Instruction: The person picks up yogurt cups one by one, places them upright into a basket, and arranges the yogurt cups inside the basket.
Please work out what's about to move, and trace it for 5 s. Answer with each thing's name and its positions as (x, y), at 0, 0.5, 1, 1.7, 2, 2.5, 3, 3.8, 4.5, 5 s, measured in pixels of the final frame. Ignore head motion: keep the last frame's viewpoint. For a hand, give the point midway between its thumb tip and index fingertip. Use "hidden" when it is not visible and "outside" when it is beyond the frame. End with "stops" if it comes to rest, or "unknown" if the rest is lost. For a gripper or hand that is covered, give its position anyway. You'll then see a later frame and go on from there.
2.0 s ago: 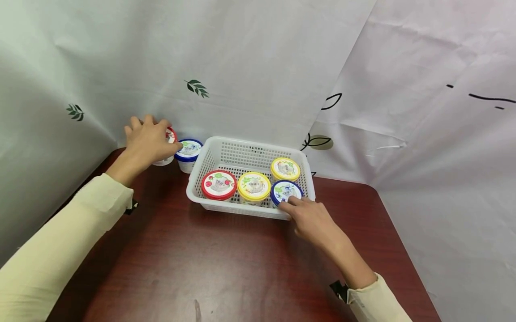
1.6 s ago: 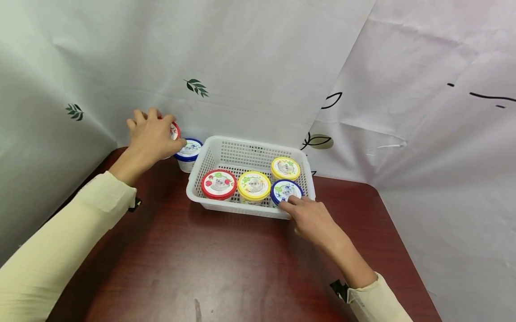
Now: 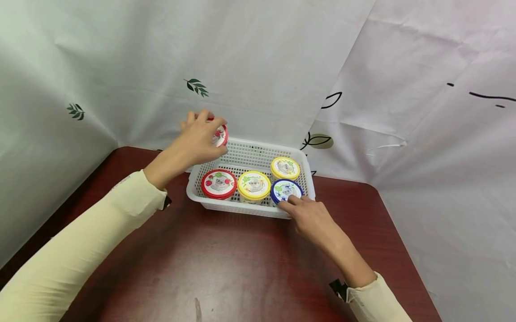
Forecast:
yogurt cup with red lid: (214, 140) (226, 146) (231, 150) (233, 152) (235, 153) (241, 155) (248, 158) (251, 161) (254, 163) (256, 164)
left hand: (221, 135) (232, 142) (237, 147) (240, 150) (241, 150) (248, 151) (255, 154) (259, 159) (264, 162) (266, 162)

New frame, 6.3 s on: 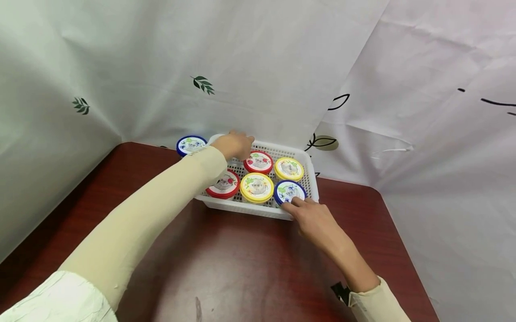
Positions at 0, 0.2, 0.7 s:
left hand: (245, 146) (240, 142) (224, 133)

